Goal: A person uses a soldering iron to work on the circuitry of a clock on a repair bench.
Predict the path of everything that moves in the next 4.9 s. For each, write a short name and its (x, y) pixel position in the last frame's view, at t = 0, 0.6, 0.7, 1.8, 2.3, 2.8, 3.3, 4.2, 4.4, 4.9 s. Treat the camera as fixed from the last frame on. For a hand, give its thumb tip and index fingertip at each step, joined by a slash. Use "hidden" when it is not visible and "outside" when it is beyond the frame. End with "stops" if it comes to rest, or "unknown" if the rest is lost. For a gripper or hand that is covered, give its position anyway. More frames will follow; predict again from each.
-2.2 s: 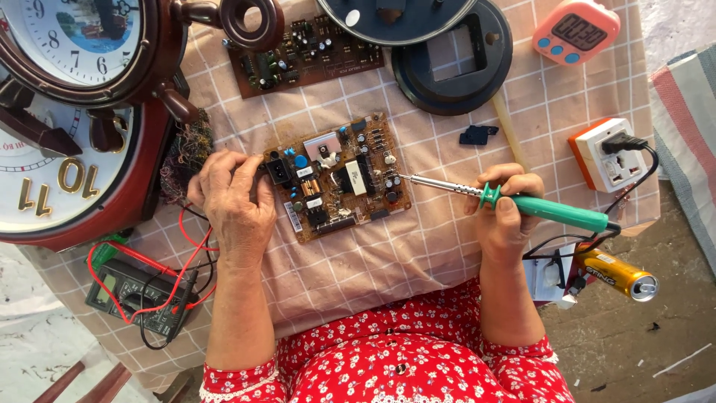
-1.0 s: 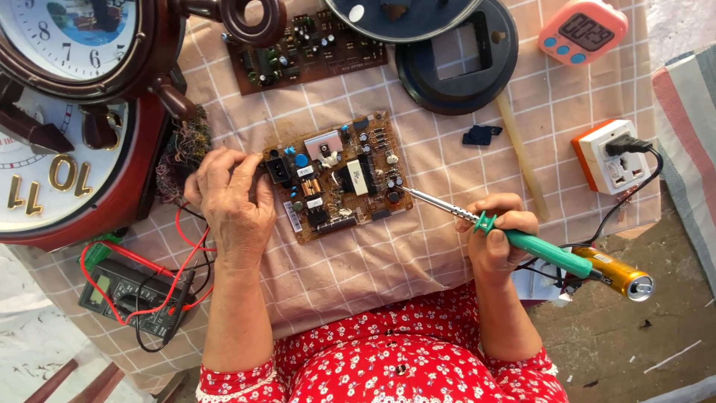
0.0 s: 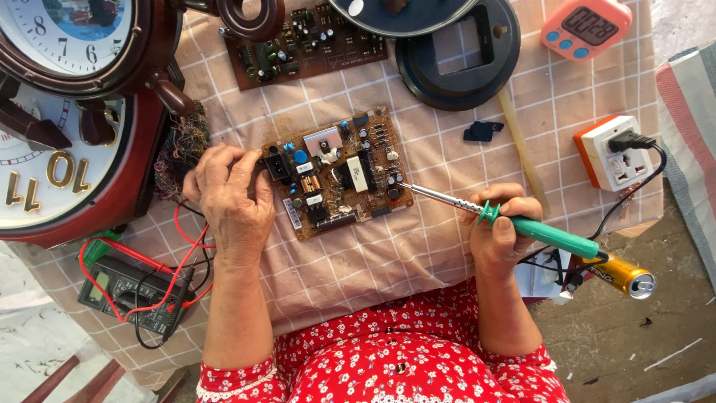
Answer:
green-handled soldering iron: (503, 217) (508, 225) (506, 228) (506, 235) (505, 230) stops
right hand: (507, 220)/(507, 217) (514, 224)/(513, 222) (510, 228)/(512, 224) (508, 239)/(510, 234) (508, 231)/(509, 227) (510, 225)/(510, 223) (505, 231)/(506, 229) (504, 229)/(503, 227) (506, 221)/(506, 219) (507, 221)/(502, 220)

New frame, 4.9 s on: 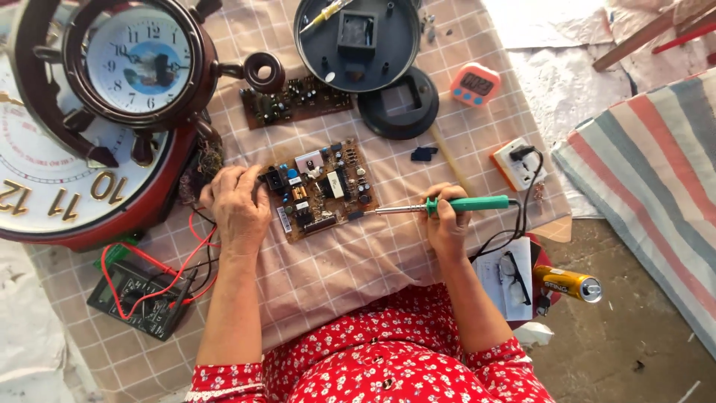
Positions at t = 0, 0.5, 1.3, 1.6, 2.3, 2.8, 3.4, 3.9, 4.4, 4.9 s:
green-handled soldering iron: (442, 205) (442, 206) (424, 203) (422, 206) (420, 201) (421, 172) (413, 184) (417, 173) (414, 171) (410, 168)
left hand: (263, 186)/(259, 169) (263, 187)/(263, 172) (264, 183)/(261, 166) (265, 180)/(263, 164) (263, 172)/(263, 161) (262, 171)/(263, 161) (256, 160)/(265, 154) (263, 158)/(268, 152) (259, 161)/(264, 154) (254, 166)/(259, 154)
right hand: (443, 198)/(442, 202) (445, 197)/(443, 200) (424, 203)/(431, 202) (420, 209)/(426, 207) (419, 203)/(426, 202) (418, 173)/(424, 173) (404, 188)/(408, 187) (407, 173)/(410, 175) (410, 172)/(413, 171) (408, 169)/(414, 170)

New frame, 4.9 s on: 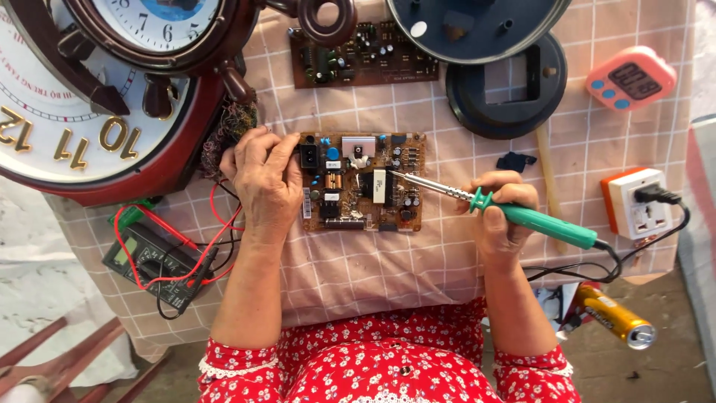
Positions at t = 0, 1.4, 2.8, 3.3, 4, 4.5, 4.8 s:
green-handled soldering iron: (496, 206) (505, 193) (489, 164) (498, 161) (476, 172) (478, 165) (476, 162)
left hand: (292, 152)/(299, 138) (281, 157)/(286, 146) (298, 152)/(306, 135) (305, 143)/(313, 130) (295, 145)/(304, 134) (293, 147)/(301, 135) (294, 149)/(299, 138)
right hand: (495, 211)/(499, 205) (509, 199)/(513, 188) (482, 166)/(483, 160) (494, 160)/(494, 158) (467, 176)/(472, 168) (472, 171)/(476, 160) (486, 168)/(478, 155)

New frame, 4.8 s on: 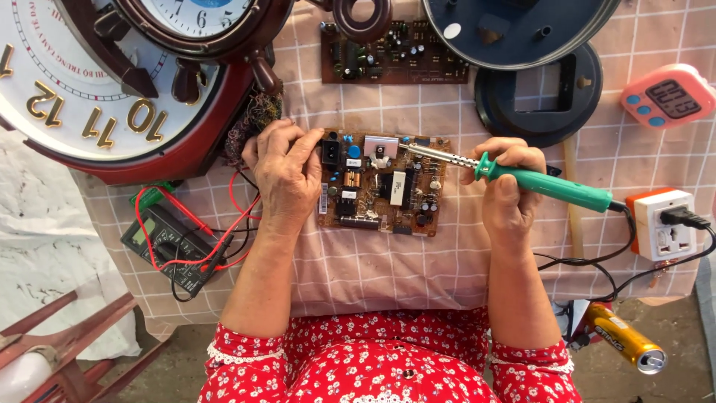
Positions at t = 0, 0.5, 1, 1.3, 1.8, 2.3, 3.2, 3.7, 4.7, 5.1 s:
green-handled soldering iron: (501, 172) (510, 182) (500, 178) (502, 174) (501, 178) (479, 184) (444, 198) (463, 192) (442, 188) (425, 185)
right hand: (512, 180)/(503, 165) (517, 185)/(511, 176) (494, 180)/(496, 177) (500, 175)/(499, 171) (502, 186)/(500, 172) (494, 195)/(505, 176) (443, 211)/(457, 200) (472, 204)/(481, 193) (447, 200)/(457, 189) (428, 199)/(438, 186)

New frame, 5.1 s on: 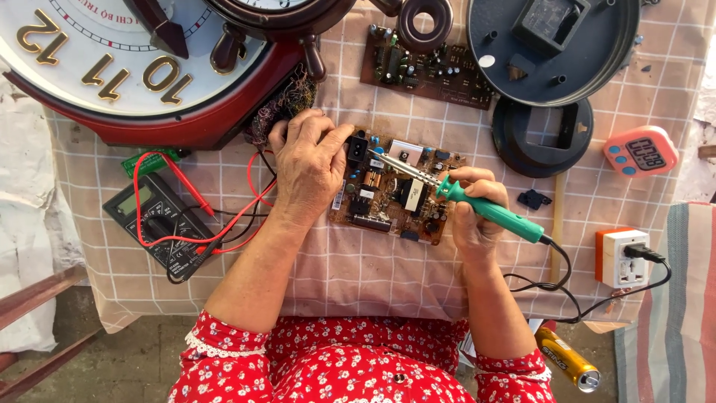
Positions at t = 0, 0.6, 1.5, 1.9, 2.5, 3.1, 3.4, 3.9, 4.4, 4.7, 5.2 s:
green-handled soldering iron: (458, 194) (458, 186) (465, 184) (464, 192) (438, 220) (433, 229) (439, 223) (447, 224) (441, 225) (444, 221) (481, 244)
right hand: (462, 206)/(467, 196) (476, 206)/(473, 186) (488, 200)/(481, 185) (488, 210)/(481, 193) (441, 239)/(447, 224) (435, 249)/(441, 236) (444, 242)/(450, 228) (457, 245)/(462, 227) (445, 242)/(449, 226) (454, 236)/(456, 224) (494, 265)/(495, 245)

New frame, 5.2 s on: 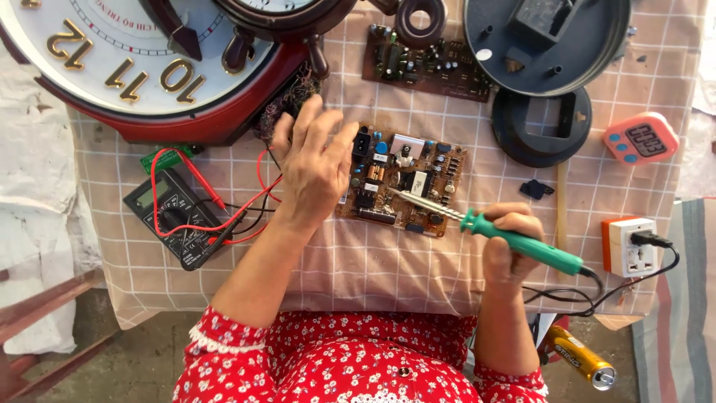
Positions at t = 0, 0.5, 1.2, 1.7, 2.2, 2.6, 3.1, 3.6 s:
green-handled soldering iron: (482, 226) (468, 214) (495, 210) (562, 201) (513, 163) (505, 163) (506, 165) (492, 198)
light brown circuit board with white transformer: (402, 179) (402, 179) (416, 167) (421, 141) (424, 117) (424, 120) (409, 122) (399, 140)
left hand: (351, 138)/(354, 130) (355, 190)/(356, 167) (363, 159)/(357, 122) (361, 141)/(371, 122) (363, 120)/(366, 105) (373, 124)/(371, 104) (368, 130)/(367, 110) (360, 143)/(358, 118)
right hand: (495, 245)/(496, 228) (480, 230)/(479, 215) (511, 233)/(507, 212) (584, 208)/(573, 202) (539, 172)/(530, 162) (535, 174)/(521, 160) (532, 172)/(512, 158) (523, 211)/(505, 192)

